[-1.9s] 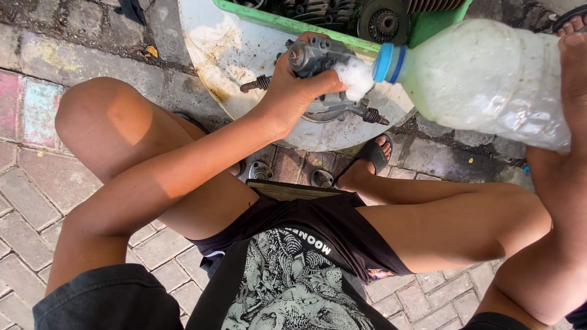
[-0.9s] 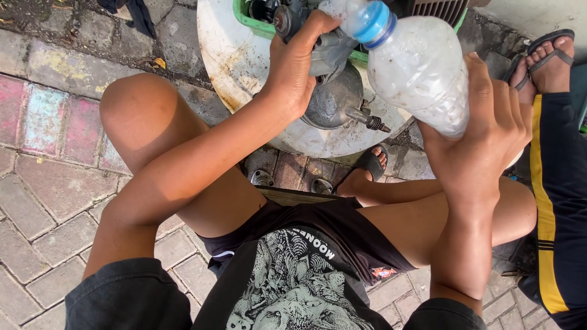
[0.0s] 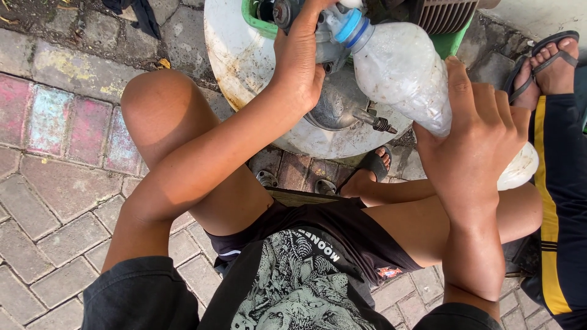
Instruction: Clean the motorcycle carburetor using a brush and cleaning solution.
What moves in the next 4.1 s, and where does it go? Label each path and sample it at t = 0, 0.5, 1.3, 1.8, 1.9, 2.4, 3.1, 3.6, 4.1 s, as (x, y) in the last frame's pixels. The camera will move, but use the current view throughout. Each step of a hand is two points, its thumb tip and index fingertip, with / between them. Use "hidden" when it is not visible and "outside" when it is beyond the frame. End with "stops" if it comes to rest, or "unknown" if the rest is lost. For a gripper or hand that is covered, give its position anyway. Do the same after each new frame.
grey metal carburetor: (321, 33) (330, 31) (309, 30) (303, 35) (300, 37) (297, 44) (283, 39) (279, 32) (292, 22)
large plastic bottle with blue cap: (427, 96) (439, 71) (379, 148) (384, 161) (385, 164) (385, 171) (354, 167) (347, 163) (341, 138)
paintbrush with orange-tipped wooden handle: hidden hidden hidden hidden hidden hidden (348, 1) (350, 0) (368, 8)
left hand: (331, 5)/(318, 4) (331, 8)/(323, 4) (317, 4)/(320, 2) (314, 8)/(314, 10) (312, 10)/(312, 12) (309, 27)/(301, 33) (295, 20)/(297, 20) (297, 20)/(290, 24) (311, 35)/(314, 36)
right hand: (420, 114)/(452, 62) (422, 97)/(469, 49) (405, 156)/(354, 131) (406, 126)/(341, 134) (406, 130)/(341, 135) (408, 139)/(346, 139) (372, 161)/(331, 141) (360, 159)/(335, 134) (333, 162)/(360, 119)

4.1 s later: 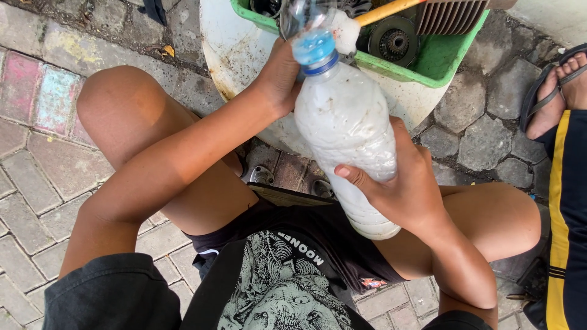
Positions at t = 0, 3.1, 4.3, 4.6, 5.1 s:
grey metal carburetor: (310, 20) (347, 52) (327, 61) (333, 74) (335, 101)
large plastic bottle with blue cap: (350, 147) (526, 66) (533, 82) (548, 70) (548, 70)
paintbrush with orange-tipped wooden handle: (393, 9) (402, 21) (377, 28) (428, 56) (448, 134)
left hand: (328, 35)/(332, 36) (343, 28)/(361, 35) (313, 29)/(343, 32) (332, 59)/(362, 66) (337, 84)/(355, 94)
right hand: (340, 171)/(373, 127) (530, 101)/(535, 131) (552, 109)/outside (442, 113)/(469, 37) (426, 121)/(414, 120)

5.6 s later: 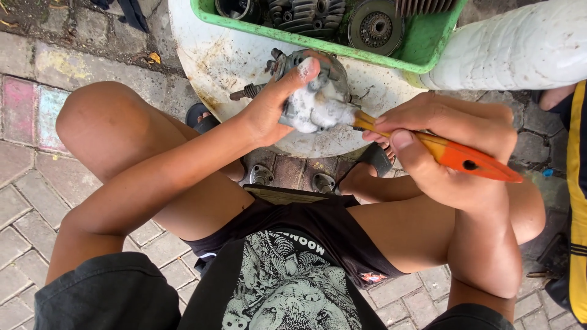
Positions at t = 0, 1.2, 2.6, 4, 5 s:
grey metal carburetor: (307, 96) (295, 114) (310, 86) (306, 82) (313, 95)
paintbrush with orange-tipped wooden handle: (427, 145) (420, 135) (409, 134) (372, 124) (398, 94)
left hand: (308, 75)/(328, 76) (282, 81)/(324, 97) (289, 41)/(313, 42) (274, 48)/(301, 39) (295, 51)/(343, 75)
right hand: (403, 120)/(388, 125) (393, 108)/(380, 121) (367, 120)/(373, 123) (347, 109)/(343, 111) (375, 82)/(360, 85)

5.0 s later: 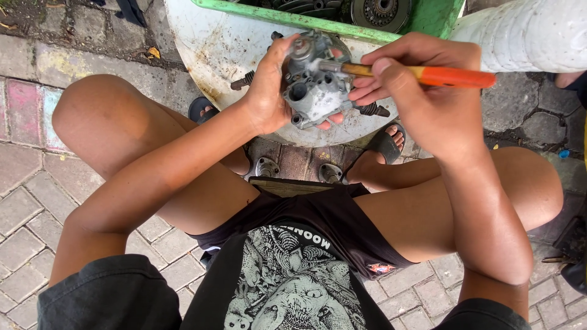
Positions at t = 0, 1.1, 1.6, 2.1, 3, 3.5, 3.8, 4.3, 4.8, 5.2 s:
grey metal carburetor: (315, 81) (313, 81) (286, 50) (301, 41) (303, 42) (315, 43) (309, 39) (282, 67) (282, 42) (261, 15)
paintbrush with orange-tipped wooden handle: (404, 73) (411, 92) (349, 129) (370, 105) (412, 102) (401, 87) (404, 85) (374, 113) (389, 92) (368, 88)
left hand: (293, 34)/(345, 58) (309, 50)/(327, 86) (257, 6)/(313, 16) outside/(320, 6) outside/(308, 9) (315, 8)/(327, 24) (296, 10)/(322, 24) (258, 32)/(294, 43) (248, 9)/(305, 28) outside/(280, 4)
right hand: (378, 61)/(363, 66) (379, 68)/(371, 91) (329, 137)/(336, 136) (352, 100)/(354, 91) (388, 105)/(376, 95) (372, 88)/(367, 78) (373, 98)/(366, 73) (355, 114)/(344, 94) (374, 100)/(374, 76) (352, 102)/(346, 82)

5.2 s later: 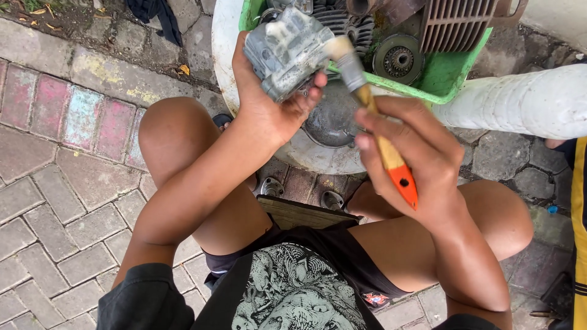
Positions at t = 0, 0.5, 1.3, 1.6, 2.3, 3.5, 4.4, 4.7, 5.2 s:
grey metal carburetor: (288, 53) (279, 45) (288, 52) (293, 54) (303, 59) (298, 66) (299, 68) (307, 65) (305, 64)
paintbrush with orange-tipped wooden handle: (378, 128) (337, 162) (373, 164) (384, 154) (353, 177) (384, 192) (352, 193) (355, 188) (367, 170)
left hand: (249, 34)/(305, 46) (240, 30)/(311, 28) (249, 42)/(318, 38) (254, 44)/(325, 38) (270, 48)/(350, 56) (262, 49)/(341, 51) (257, 50)/(351, 49) (271, 44)/(358, 48) (264, 42)/(342, 47)
right hand: (362, 139)/(359, 121) (331, 162)/(328, 152) (361, 156)/(359, 149) (368, 160)/(362, 152) (335, 180)/(338, 168) (367, 199)/(366, 189) (345, 195)/(350, 187) (348, 189)/(354, 180) (355, 176)/(362, 172)

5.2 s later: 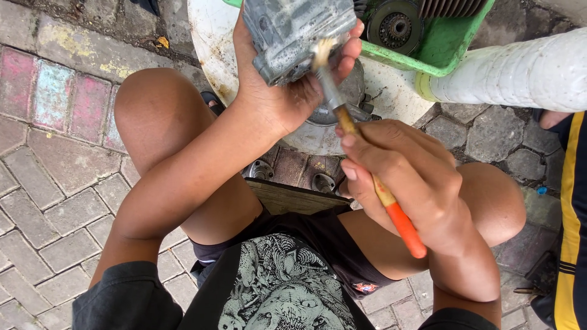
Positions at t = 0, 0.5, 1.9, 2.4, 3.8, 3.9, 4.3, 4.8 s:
grey metal carburetor: (299, 35) (302, 33) (327, 55) (334, 46) (333, 18) (334, 18) (325, 6) (323, 29)
paintbrush with orange-tipped wooden handle: (367, 151) (358, 159) (406, 171) (402, 170) (371, 106) (370, 106) (364, 116) (398, 119)
left hand: (254, 7)/(340, 16) (258, 7)/(337, 15) (300, 3)/(339, 20) outside/(347, 28) outside outside outside outside
right hand: (354, 159)/(362, 154) (346, 177)/(348, 157) (393, 163)/(390, 157) (385, 161)/(382, 154) (358, 112)/(356, 90) (361, 109)/(359, 97) (357, 115)/(351, 101) (386, 98)/(375, 97)

